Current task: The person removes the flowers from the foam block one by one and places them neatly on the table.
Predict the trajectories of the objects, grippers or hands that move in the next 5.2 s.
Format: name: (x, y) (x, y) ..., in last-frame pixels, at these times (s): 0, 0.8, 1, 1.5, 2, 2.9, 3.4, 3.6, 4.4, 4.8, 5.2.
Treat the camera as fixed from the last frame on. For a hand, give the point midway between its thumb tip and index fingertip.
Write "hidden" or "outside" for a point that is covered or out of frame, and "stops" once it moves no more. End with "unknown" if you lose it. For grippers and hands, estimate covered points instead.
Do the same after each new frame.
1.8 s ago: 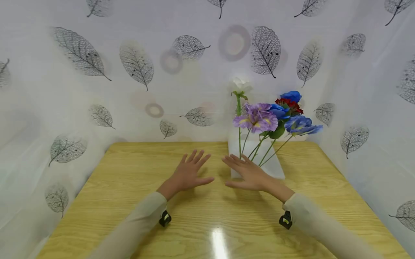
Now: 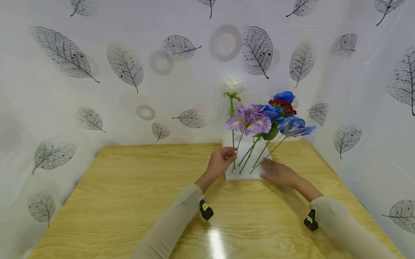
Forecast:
purple iris flower: (244, 131) (246, 133) (245, 132) (243, 131) (240, 129) (214, 126) (194, 126) (183, 126) (152, 133) (144, 138) (135, 142)
left hand: (237, 153) (237, 156) (237, 156) (236, 155) (235, 153) (214, 149) (195, 150) (184, 151) (154, 161) (146, 164) (138, 168)

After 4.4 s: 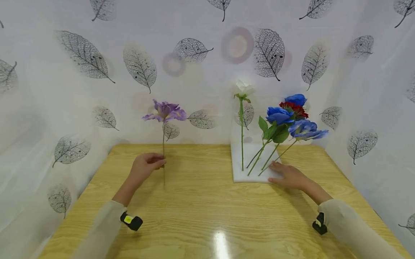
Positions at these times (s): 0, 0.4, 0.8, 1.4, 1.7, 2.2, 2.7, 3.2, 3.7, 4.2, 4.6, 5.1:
purple iris flower: (163, 132) (155, 137) (146, 141) (139, 147) (139, 151) (140, 157) (141, 159) (143, 159) stops
left hand: (164, 159) (156, 163) (148, 166) (141, 172) (138, 175) (137, 178) (137, 178) (138, 179) (137, 179) (137, 180) (139, 174) (171, 156)

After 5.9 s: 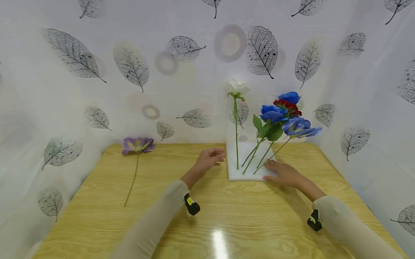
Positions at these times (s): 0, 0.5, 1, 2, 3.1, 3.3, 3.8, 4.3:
left hand: (224, 154) (236, 158) (238, 162) (239, 162) (240, 158) (239, 157) (231, 157) (217, 161)

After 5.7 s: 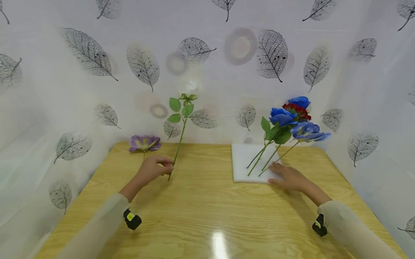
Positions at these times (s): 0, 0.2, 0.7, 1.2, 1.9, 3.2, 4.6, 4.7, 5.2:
white rose: (185, 123) (181, 128) (173, 137) (167, 147) (160, 155) (159, 162) (160, 167) stops
left hand: (172, 166) (168, 169) (160, 178) (155, 185) (149, 192) (148, 194) (149, 194) (149, 194) (149, 188)

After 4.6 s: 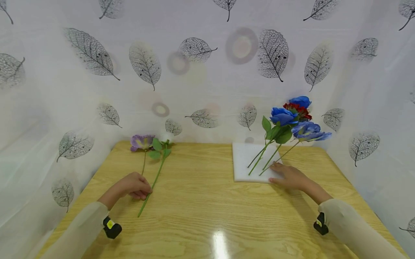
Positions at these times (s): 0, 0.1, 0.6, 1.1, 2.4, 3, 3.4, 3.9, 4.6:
left hand: (150, 192) (150, 192) (150, 187) (162, 172) (246, 166) (252, 171) stops

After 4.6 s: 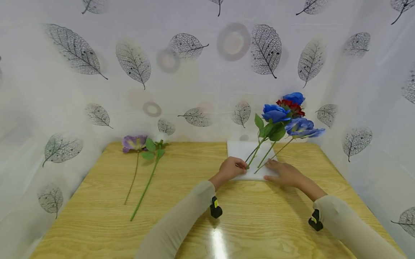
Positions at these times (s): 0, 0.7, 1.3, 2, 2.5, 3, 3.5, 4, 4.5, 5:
blue rose with leaves: (265, 135) (265, 134) (260, 130) (257, 129) (244, 130) (222, 132) (202, 134) (189, 141) (175, 147) (171, 152)
left hand: (247, 171) (247, 170) (248, 166) (242, 164) (229, 165) (208, 167) (190, 170) (175, 176) (166, 182) (162, 185)

